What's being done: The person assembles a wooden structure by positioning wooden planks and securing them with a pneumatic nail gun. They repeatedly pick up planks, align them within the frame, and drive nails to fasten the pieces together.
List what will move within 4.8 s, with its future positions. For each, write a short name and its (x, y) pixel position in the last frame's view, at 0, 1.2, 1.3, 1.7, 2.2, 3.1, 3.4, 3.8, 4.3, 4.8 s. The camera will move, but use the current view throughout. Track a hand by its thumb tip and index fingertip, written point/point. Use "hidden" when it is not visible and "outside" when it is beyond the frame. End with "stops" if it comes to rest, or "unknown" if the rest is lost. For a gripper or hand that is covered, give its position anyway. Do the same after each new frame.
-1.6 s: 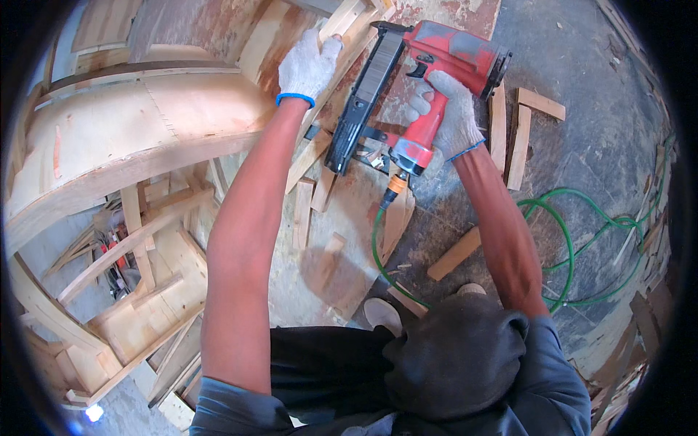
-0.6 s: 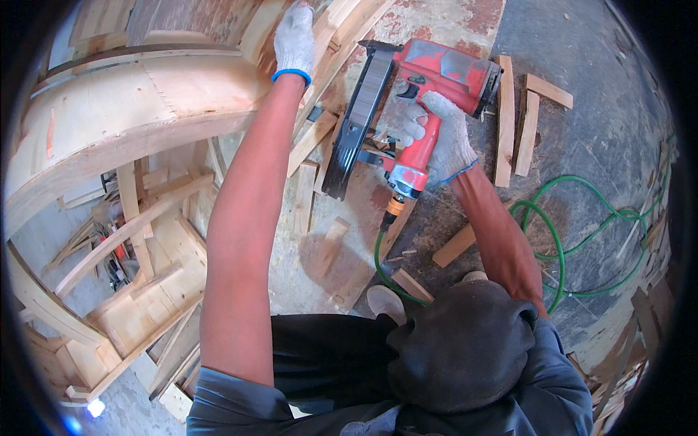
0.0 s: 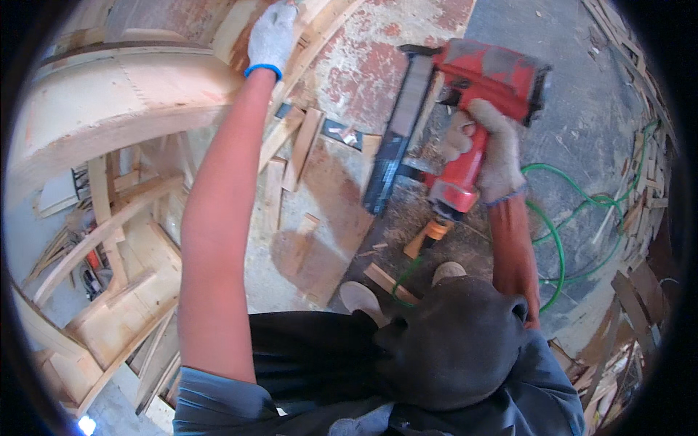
red pneumatic nail gun: (458, 120) (584, 166) (580, 161) (579, 152) hidden hidden hidden hidden hidden hidden
left hand: (285, 6)/(284, 5) outside unknown
right hand: (474, 101)/(472, 118) (571, 163)/(572, 159) (569, 161)/(571, 158) (565, 155)/(566, 151) unknown

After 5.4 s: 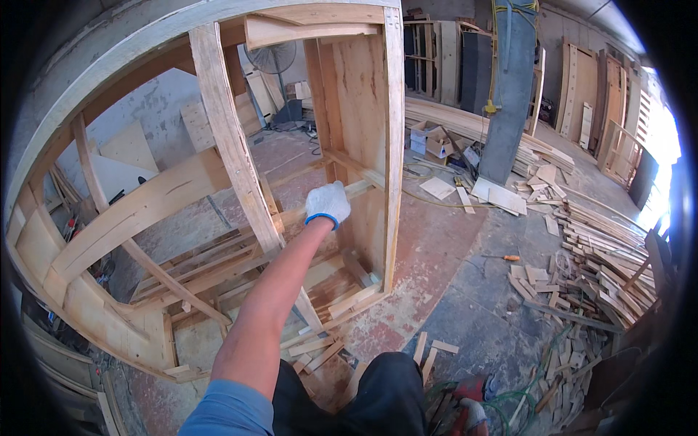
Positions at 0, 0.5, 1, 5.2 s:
red pneumatic nail gun: (467, 399) (470, 414) hidden (467, 413)
narrow wooden strip: (324, 355) (324, 355) (324, 355) (297, 282)
left hand: (343, 198)/(337, 195) (345, 199)/(340, 192) (357, 210)/(350, 195) (295, 271)/(302, 274)
right hand: (462, 402)/(459, 403) (471, 408)/(469, 411) (426, 310)/(423, 310) (270, 202)/(291, 188)

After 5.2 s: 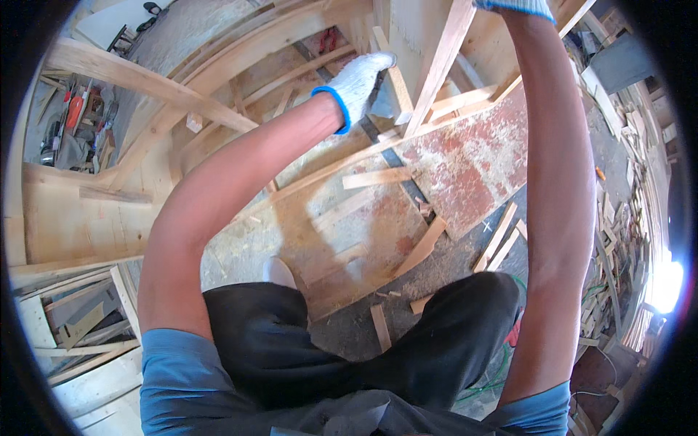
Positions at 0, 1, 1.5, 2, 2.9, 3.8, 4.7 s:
narrow wooden strip: (393, 74) (402, 31) (394, 30) (406, 24) (401, 24) (404, 25) (409, 25)
left hand: (389, 56)/(396, 64) (400, 16)/(409, 27) (395, 12)/(403, 18) (408, 9)/(416, 17) (404, 13)/(413, 25) (393, 6)/(401, 12) (402, 11)/(409, 13)

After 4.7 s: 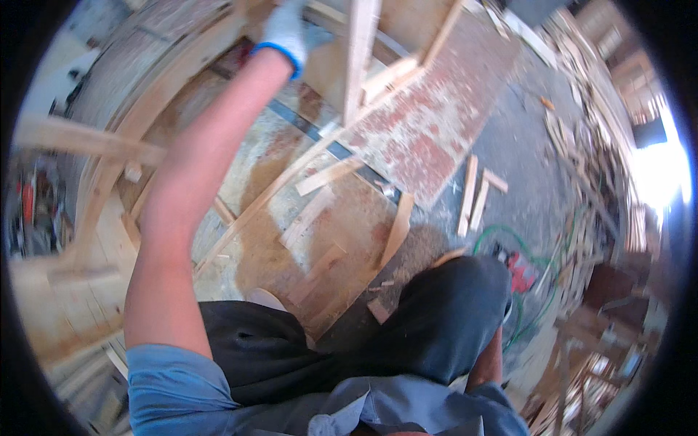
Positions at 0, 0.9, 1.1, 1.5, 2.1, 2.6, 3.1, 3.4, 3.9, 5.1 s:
red pneumatic nail gun: (518, 272) (430, 125) (423, 120) (418, 122) (420, 125) (420, 124) (443, 107) (253, 86) (246, 64) (250, 67)
left hand: (308, 2)/(316, 2) outside/(312, 2) outside/(311, 4) outside/(311, 2) outside/(316, 6) outside/(314, 6) (321, 34)/(344, 44) (291, 53)/(311, 51) (286, 62)/(291, 61) (278, 75)/(276, 68)
right hand: (503, 292)/(510, 295) (446, 132)/(440, 142) (437, 129)/(433, 141) (429, 132)/(423, 141) (418, 138)/(413, 138) (415, 134)/(407, 135) (386, 181)/(389, 133) (256, 108)/(283, 73) (239, 78)/(271, 53) (239, 81)/(271, 56)

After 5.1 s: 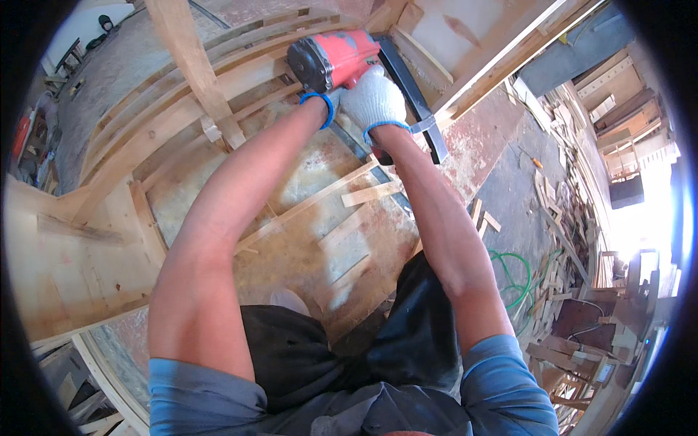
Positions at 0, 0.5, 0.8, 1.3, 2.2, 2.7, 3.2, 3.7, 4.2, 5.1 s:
red pneumatic nail gun: (363, 82) (414, 153) (455, 191) (462, 188) (463, 190) (454, 190) (473, 193) (475, 193) (479, 196) (480, 198)
short wooden block: (274, 125) (274, 125) (274, 125) (274, 125) (274, 125) (274, 125) (258, 150) (259, 147) (276, 165) (273, 158)
left hand: (362, 95)/(356, 88) (334, 145)/(328, 144) (353, 168)/(345, 171) (346, 220)/(332, 216) (338, 257)/(324, 249) (276, 156)/(265, 158) (261, 144)/(253, 145) (274, 151)/(261, 150) (264, 154)/(277, 161) (268, 159)/(262, 157)
right hand: (345, 88)/(374, 79) (422, 176)/(426, 179) (462, 206)/(471, 210) (468, 200)/(473, 199) (476, 204)/(479, 200) (478, 187)/(474, 190) (475, 205)/(482, 206) (479, 205)/(485, 210) (479, 206)/(483, 210) (479, 205)/(477, 204)

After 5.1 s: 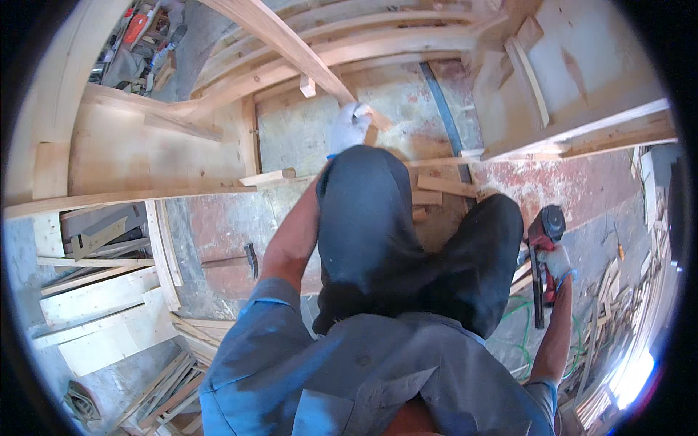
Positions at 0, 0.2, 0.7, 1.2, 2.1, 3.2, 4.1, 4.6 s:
red pneumatic nail gun: (545, 251) (545, 254) (538, 228) (536, 229) (538, 240) hidden hidden hidden
short wooden block: (373, 117) (380, 122) (265, 117) hidden hidden hidden hidden hidden
left hand: (369, 115)/(365, 111) (381, 119)/(382, 116) (258, 129)/(261, 124) unknown
right hand: (540, 256)/(539, 254) (538, 251)/(536, 247) (528, 235)/(527, 233) (524, 239)/(523, 235) (524, 251)/(526, 244) unknown

